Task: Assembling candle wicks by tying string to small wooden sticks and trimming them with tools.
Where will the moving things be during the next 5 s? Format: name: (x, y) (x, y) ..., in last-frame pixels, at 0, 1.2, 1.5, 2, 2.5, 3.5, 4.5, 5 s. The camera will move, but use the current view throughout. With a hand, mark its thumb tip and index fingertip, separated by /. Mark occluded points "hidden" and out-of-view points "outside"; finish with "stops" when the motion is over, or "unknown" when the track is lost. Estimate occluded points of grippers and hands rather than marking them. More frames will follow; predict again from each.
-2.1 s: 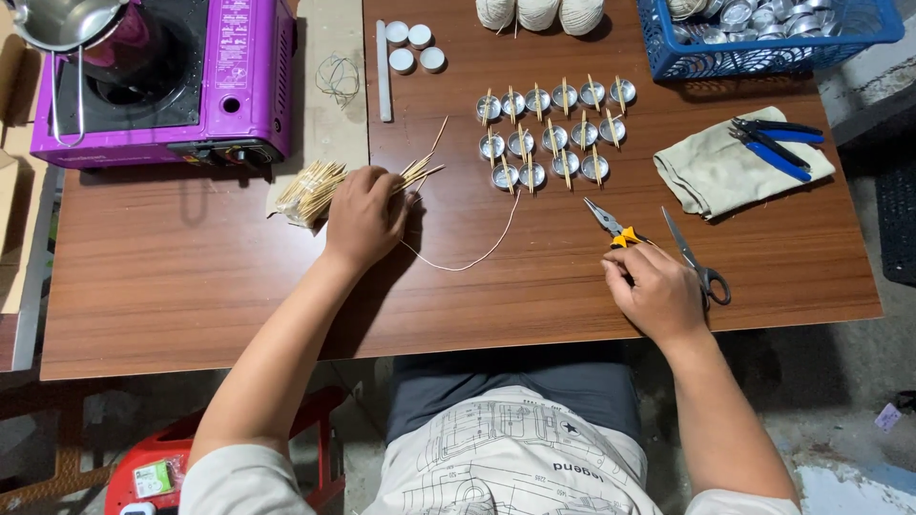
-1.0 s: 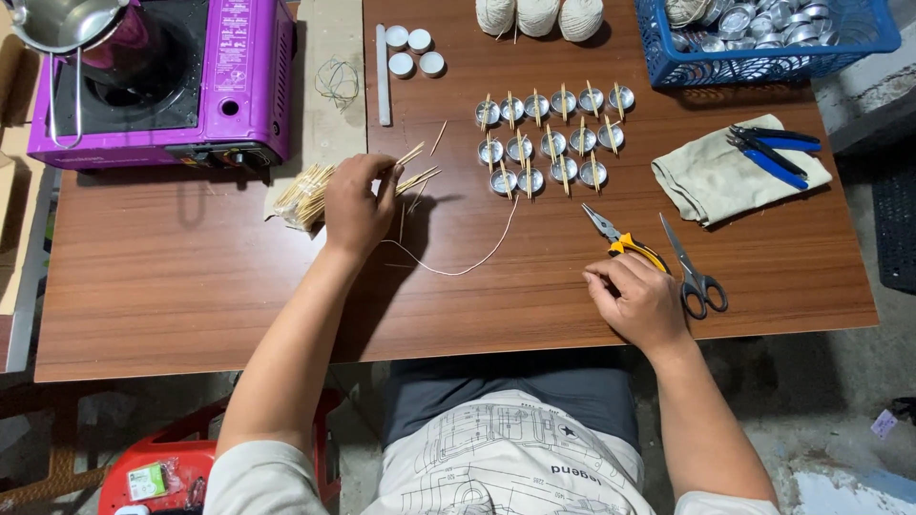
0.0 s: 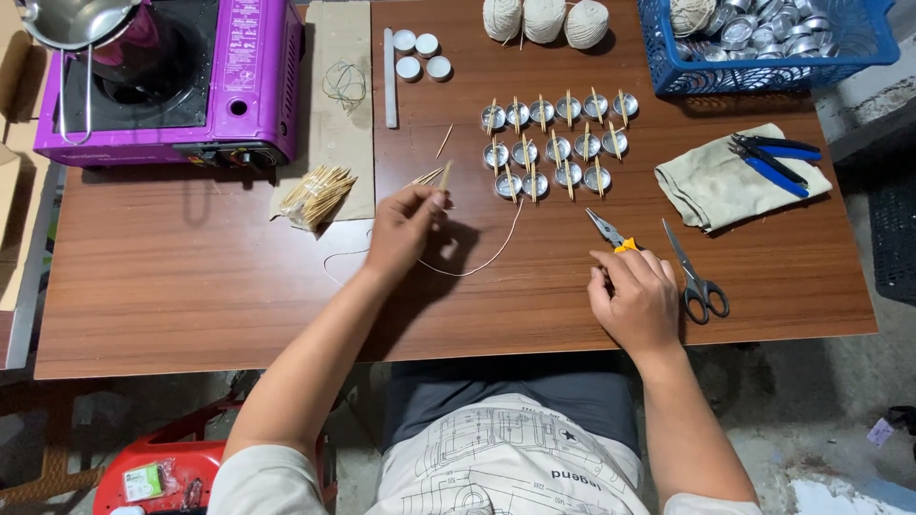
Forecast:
pair of wooden toothpicks: (444, 179) (555, 245) (554, 243) (552, 244) (538, 248) (517, 256) (514, 261) (510, 261)
white wick string: (444, 272) (402, 252) (465, 253) (405, 253) stops
left hand: (442, 195)/(446, 194) (477, 260)/(473, 261) (452, 264)/(448, 254) (485, 242)/(482, 239) (491, 234)/(497, 241) (500, 253)/(502, 244) stops
right hand: (597, 268)/(593, 256) (557, 243)/(546, 244) (556, 243)/(545, 241) (553, 244)/(545, 241) (541, 248)/(531, 245) (523, 256)/(516, 253) (522, 263)/(522, 249) (520, 263)/(518, 251)

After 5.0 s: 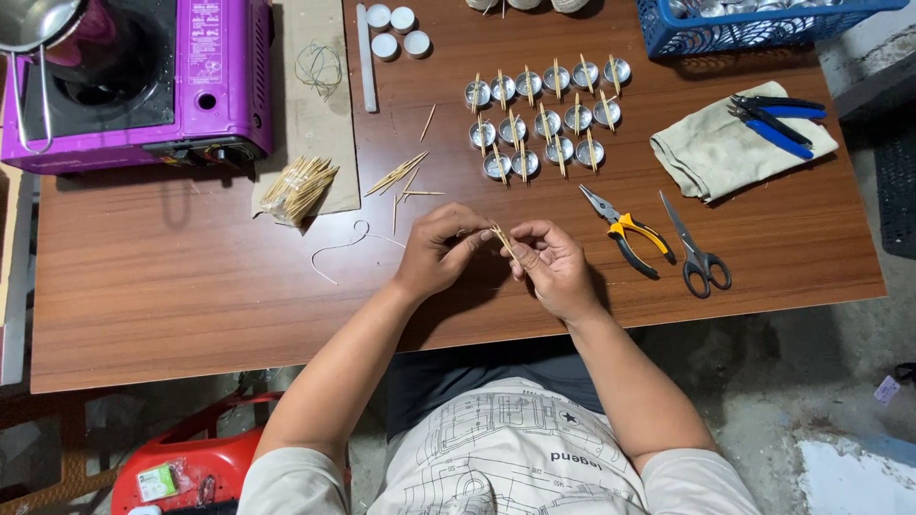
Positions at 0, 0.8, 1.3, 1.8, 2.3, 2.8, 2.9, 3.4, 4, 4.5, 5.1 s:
white wick string: (398, 243) (401, 244) (401, 244) (403, 245) (405, 244) (403, 243) (402, 241) (369, 237) (371, 236) (370, 235) (398, 241)
left hand: (492, 229)/(497, 223) (492, 227)/(495, 226) (493, 231)/(497, 228) (493, 237)/(494, 234) (493, 240)/(492, 236) (488, 239)/(493, 240) (490, 240)/(492, 240) (492, 244)/(487, 245) (501, 245)/(501, 236) (496, 239)/(494, 239) (495, 238)/(489, 245)
right hand: (515, 245)/(513, 232) (512, 243)/(509, 233) (512, 242)/(508, 233) (510, 244)/(505, 233) (512, 246)/(505, 235) (500, 243)/(495, 232) (496, 246)/(495, 234) (503, 245)/(500, 242) stops

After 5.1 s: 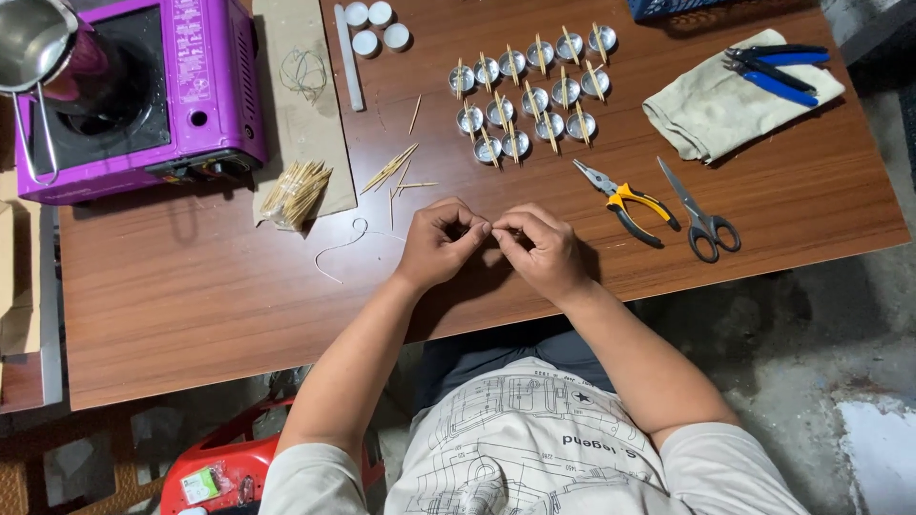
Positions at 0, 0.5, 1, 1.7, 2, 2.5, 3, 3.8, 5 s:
left hand: (488, 224)/(483, 231) (480, 219)/(476, 226) (476, 218)/(473, 224) (493, 229)/(495, 206) (495, 228)/(494, 215) (493, 225)/(494, 215) (487, 219)/(486, 210) (484, 220)/(480, 216) (475, 229)/(479, 221)

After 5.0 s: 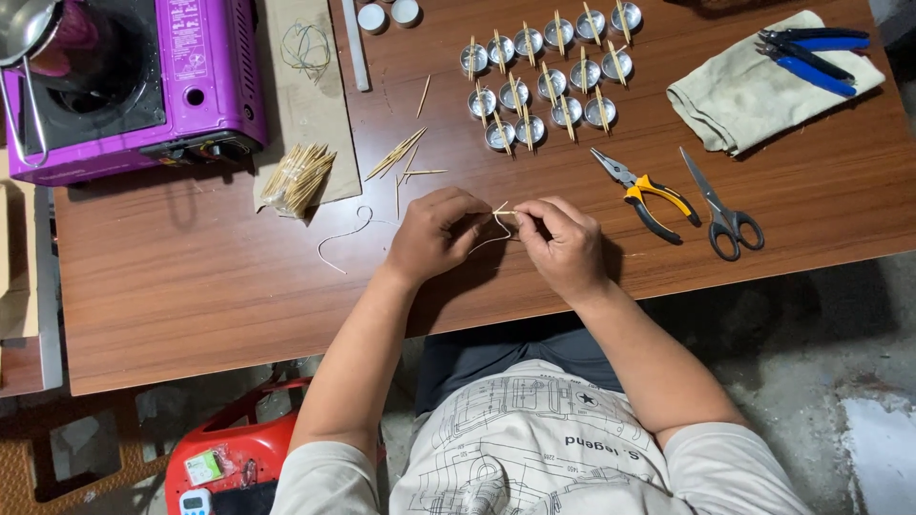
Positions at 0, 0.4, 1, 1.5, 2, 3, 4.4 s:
right hand: (521, 209)/(516, 208) (524, 210)/(517, 211) (523, 212)/(515, 212) (519, 215)/(513, 214) (511, 225)/(524, 186) (514, 223)/(507, 209) (518, 212)/(514, 211)

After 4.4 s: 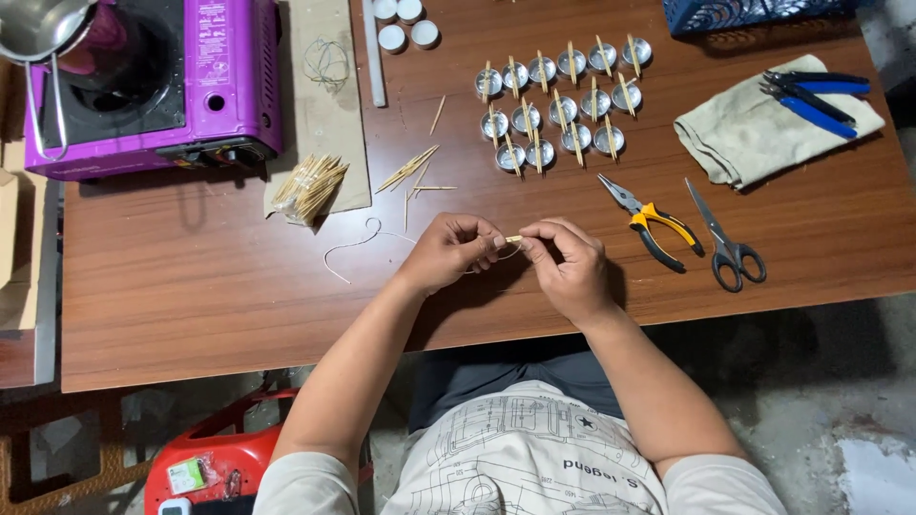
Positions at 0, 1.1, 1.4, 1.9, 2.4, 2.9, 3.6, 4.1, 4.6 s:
pair of wooden toothpicks: (512, 239) (517, 230) (514, 236) (519, 233) (515, 238) (513, 232) (509, 223) (500, 215) (493, 209)
white wick string: (404, 237) (376, 222) (406, 238) (409, 238) (414, 236) (380, 228) (397, 233) (395, 231) (386, 233)
black-handled scissors: (724, 246) (724, 246) (724, 246) (724, 246) (724, 246) (724, 246) (724, 246) (728, 241) (754, 254)
left hand: (502, 241)/(503, 245) (499, 241)/(505, 237) (498, 241)/(503, 245) (503, 239)/(508, 239) (507, 239)/(512, 240) (509, 241)/(509, 244) (497, 230)/(507, 232) (488, 223)/(492, 227) (480, 218)/(484, 223)
right hand: (526, 234)/(522, 233) (529, 225)/(527, 225) (528, 232)/(524, 231) (526, 232)/(522, 221) (525, 233)/(521, 232) (527, 235)/(524, 227) (664, 237)/(663, 206) (729, 269)/(728, 236) (754, 277)/(758, 239)

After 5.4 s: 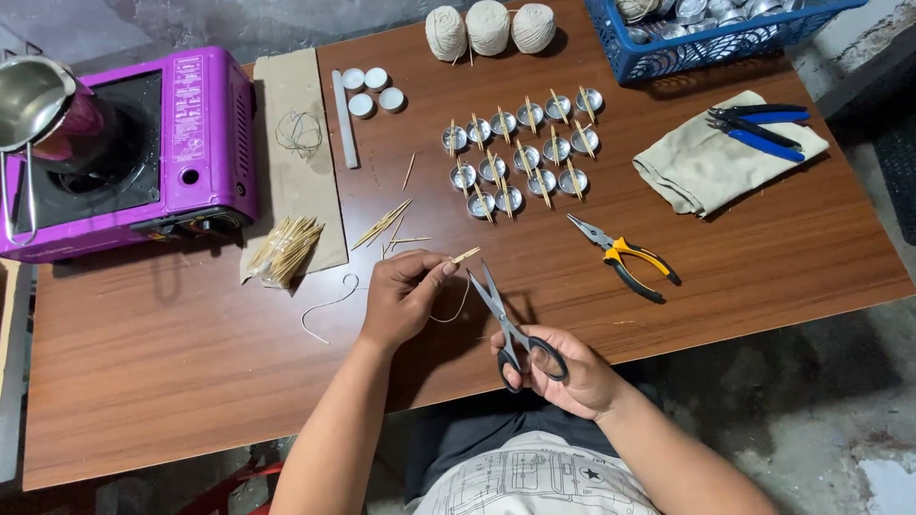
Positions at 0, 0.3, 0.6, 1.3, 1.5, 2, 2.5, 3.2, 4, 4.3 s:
pair of wooden toothpicks: (461, 257) (461, 257) (464, 258) (464, 259) (460, 256) (442, 250) (373, 205) (402, 220) (442, 237) (484, 226)
white wick string: (355, 288) (356, 287) (356, 287) (356, 286) (355, 288) (426, 319) stops
black-handled scissors: (508, 329) (506, 330) (507, 327) (505, 331) (509, 334) (704, 282) (690, 263) stops
thin wire strand: hidden hidden hidden hidden hidden hidden hidden (467, 351) (495, 313) (534, 300)
left hand: (455, 261)/(459, 266) (455, 262)/(459, 267) (456, 263)/(460, 269) (457, 262)/(461, 269) (452, 263)/(455, 268) (434, 261)/(441, 268) (365, 219)/(374, 227) (389, 229)/(393, 236) (431, 243)/(435, 246) (465, 229)/(468, 231)
right hand: (530, 347)/(498, 340) (523, 349)/(492, 342) (517, 344)/(492, 340) (506, 347)/(494, 335) (507, 349)/(497, 336) (712, 304)/(712, 284) (687, 266)/(680, 240) (605, 376)/(600, 354) (593, 295)/(609, 295) (543, 227)/(556, 221)

